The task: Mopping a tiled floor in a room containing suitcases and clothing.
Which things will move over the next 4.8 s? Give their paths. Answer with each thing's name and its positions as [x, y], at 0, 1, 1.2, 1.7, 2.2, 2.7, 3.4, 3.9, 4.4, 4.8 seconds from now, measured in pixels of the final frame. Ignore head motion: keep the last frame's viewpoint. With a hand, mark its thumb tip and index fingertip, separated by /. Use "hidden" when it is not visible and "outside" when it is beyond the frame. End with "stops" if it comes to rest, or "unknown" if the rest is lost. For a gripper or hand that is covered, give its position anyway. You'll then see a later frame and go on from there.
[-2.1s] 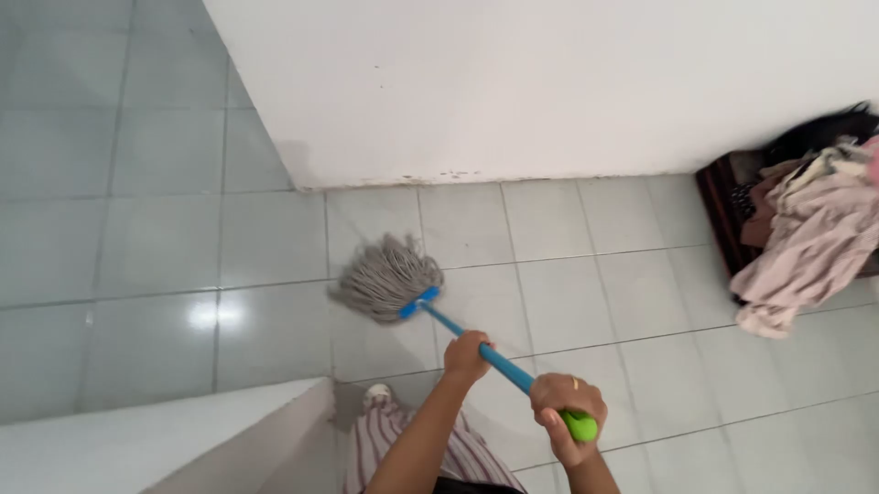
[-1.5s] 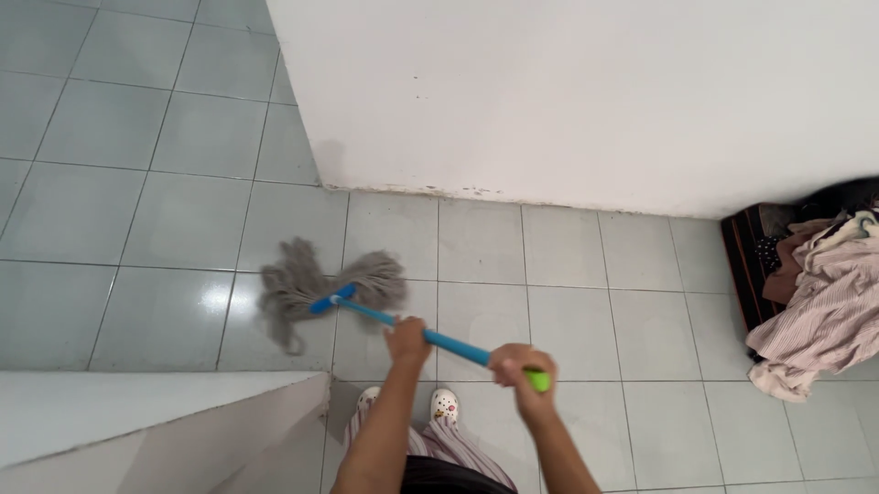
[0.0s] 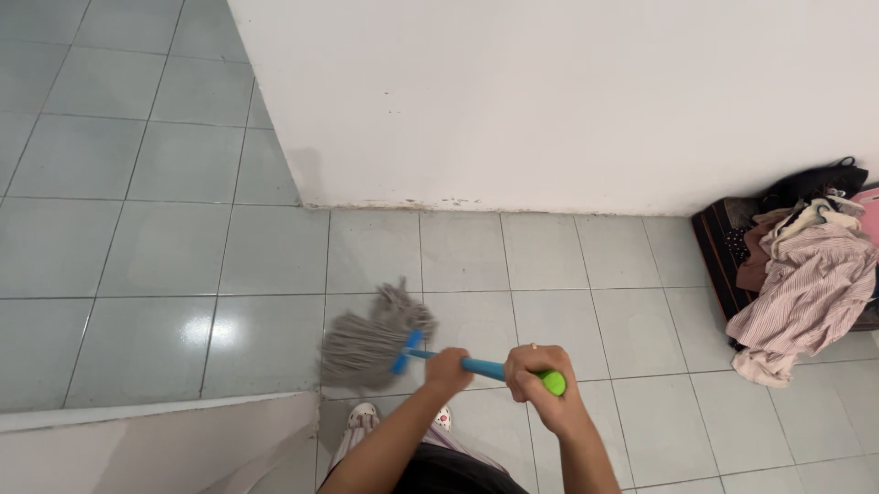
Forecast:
string mop with blue handle: [411, 353] [372, 351] [436, 356] [364, 332] [407, 343] [393, 328] [406, 320] [507, 305] [439, 318] [545, 316]
left hand: [465, 363]/[466, 363] [440, 368]/[439, 367] [466, 373]/[468, 371] [424, 350]/[421, 348] [453, 359]/[449, 359] [443, 342]/[438, 346] [466, 343]/[458, 343] [549, 314]/[542, 317] [495, 328]/[489, 330] [560, 333]/[559, 335]
right hand: [523, 378]/[534, 394] [524, 393]/[527, 403] [499, 387]/[508, 396] [474, 378]/[476, 387] [482, 383]/[488, 391] [454, 367]/[458, 367] [527, 365]/[530, 375] [621, 324]/[623, 331] [626, 332]/[628, 339] [640, 328]/[646, 338]

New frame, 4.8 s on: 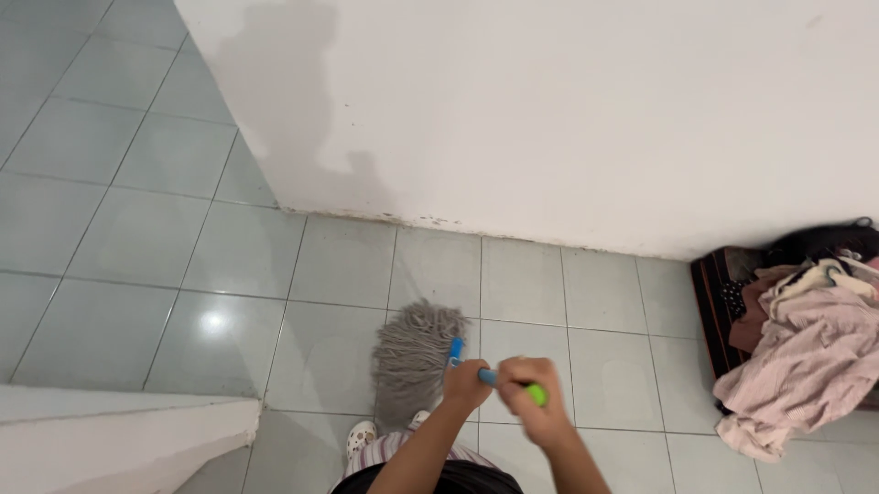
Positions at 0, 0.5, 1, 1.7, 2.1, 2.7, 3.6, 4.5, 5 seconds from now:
string mop with blue handle: [453, 357] [328, 367] [369, 392] [335, 382] [411, 383] [377, 372] [411, 375] [411, 357] [369, 358]
left hand: [488, 374]/[487, 376] [420, 380]/[419, 380] [440, 403]/[442, 403] [422, 373]/[420, 374] [450, 385]/[449, 385] [433, 369]/[429, 369] [459, 387]/[450, 377] [456, 388]/[455, 388] [433, 378]/[430, 381]
right hand: [513, 390]/[521, 402] [496, 393]/[496, 407] [497, 428]/[499, 445] [495, 374]/[499, 392] [480, 396]/[487, 412] [479, 372]/[484, 392] [426, 400]/[433, 407] [459, 411]/[463, 413] [475, 396]/[483, 408]

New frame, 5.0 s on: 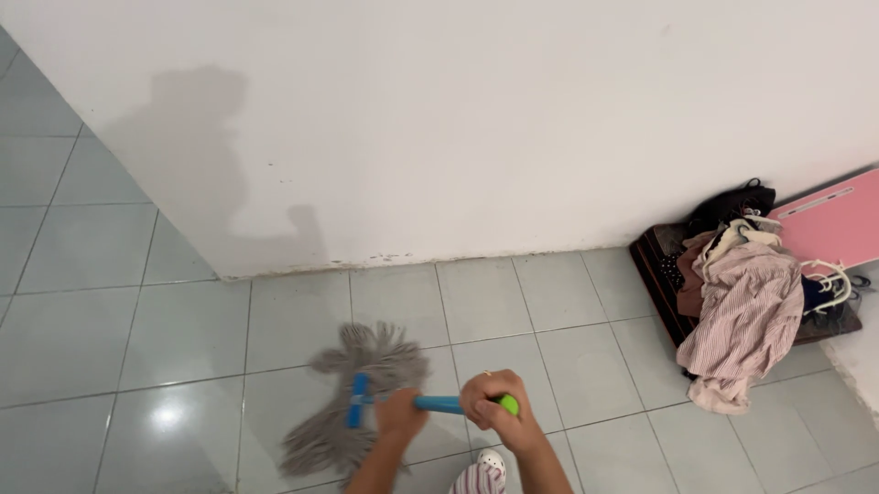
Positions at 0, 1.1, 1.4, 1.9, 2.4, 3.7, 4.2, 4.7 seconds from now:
string mop with blue handle: [360, 399] [492, 369] [489, 367] [571, 357] [439, 398] [460, 394] [535, 391] [476, 402]
left hand: [425, 404]/[423, 408] [527, 370]/[526, 373] [523, 367]/[521, 370] [585, 374]/[574, 375] [501, 386]/[496, 388] [522, 389]/[517, 392] [569, 388]/[561, 387] [524, 400]/[521, 401]
right hand: [476, 410]/[486, 420] [633, 360]/[641, 370] [647, 359]/[656, 369] [632, 371]/[637, 375] [617, 356]/[624, 375] [607, 358]/[621, 379] [600, 369]/[613, 382] [611, 371]/[631, 390]

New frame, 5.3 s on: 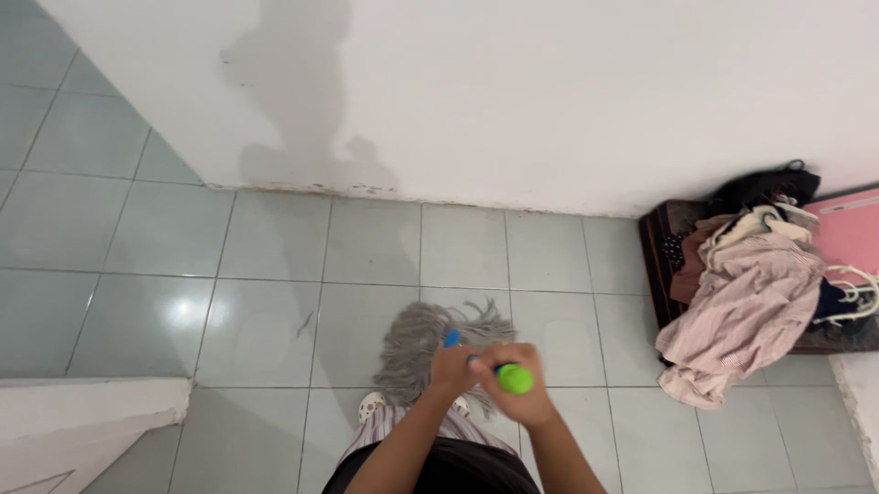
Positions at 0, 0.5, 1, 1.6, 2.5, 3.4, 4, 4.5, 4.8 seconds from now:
string mop with blue handle: [449, 343] [333, 318] [505, 305] [455, 315] [481, 336] [539, 335] [492, 346] [526, 345] [455, 344]
left hand: [486, 366]/[485, 360] [415, 354]/[412, 355] [546, 335]/[539, 342] [512, 334]/[509, 339] [528, 348]/[525, 350] [554, 358]/[546, 359] [533, 362]/[529, 362] [561, 371]/[552, 372] [522, 359]/[518, 359]
right hand: [470, 369]/[483, 379] [476, 395]/[485, 401] [596, 373]/[602, 377] [622, 361]/[630, 372] [606, 348]/[610, 361] [579, 353]/[585, 355] [625, 356]/[631, 369] [603, 362]/[606, 366] [618, 344]/[619, 354]

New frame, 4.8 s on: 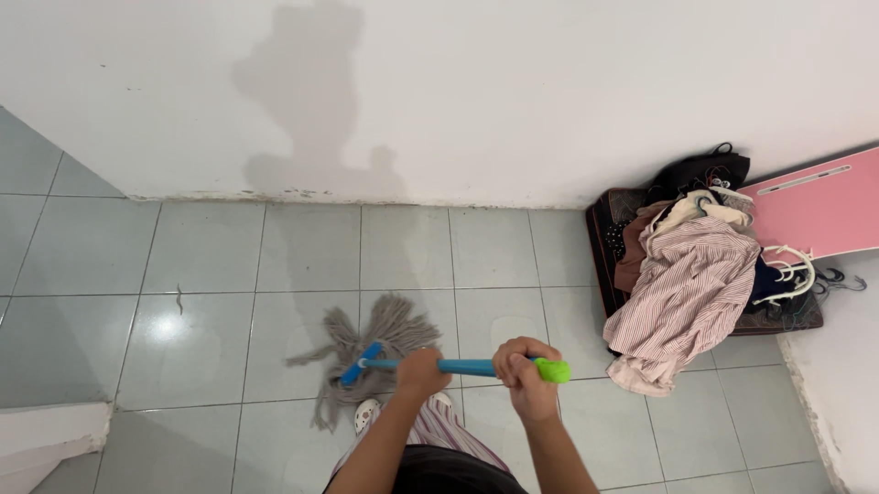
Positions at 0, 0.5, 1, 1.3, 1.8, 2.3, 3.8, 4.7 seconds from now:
string mop with blue handle: [364, 362] [455, 342] [332, 350] [336, 339] [503, 308] [455, 307] [476, 340] [455, 345]
left hand: [448, 372]/[445, 371] [479, 372]/[476, 362] [420, 362]/[417, 364] [420, 358]/[415, 360] [538, 346]/[535, 346] [512, 323]/[506, 329] [512, 356]/[508, 354] [510, 360]/[507, 360]
right hand: [514, 360]/[516, 370] [458, 398]/[466, 402] [487, 363]/[485, 370] [491, 374]/[496, 387] [579, 379]/[585, 382] [605, 332]/[609, 341] [588, 346]/[595, 357] [592, 355]/[597, 365]

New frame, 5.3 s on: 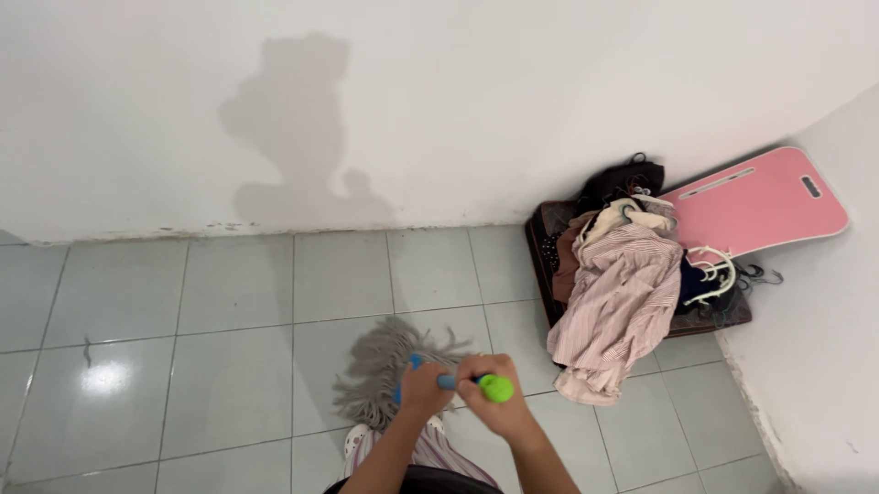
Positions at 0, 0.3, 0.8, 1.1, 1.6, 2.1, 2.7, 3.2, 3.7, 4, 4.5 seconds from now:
string mop with blue handle: [408, 370] [335, 358] [414, 349] [360, 352] [432, 336] [503, 326] [467, 328] [530, 329] [423, 363] [479, 356] [481, 370]
left hand: [454, 386]/[452, 382] [411, 376]/[411, 374] [462, 378]/[460, 377] [434, 366]/[428, 372] [493, 354]/[488, 357] [543, 348]/[542, 346] [503, 342]/[498, 345] [538, 353]/[530, 346] [476, 367]/[473, 367] [511, 365]/[502, 369] [523, 371]/[514, 371]
right hand: [463, 386]/[465, 386] [455, 397]/[459, 404] [479, 409]/[483, 408] [480, 387]/[482, 393] [583, 378]/[590, 384] [609, 355]/[613, 361] [600, 351]/[606, 358] [576, 351]/[579, 352] [562, 355]/[565, 366] [562, 367]/[572, 376] [566, 355]/[569, 362]

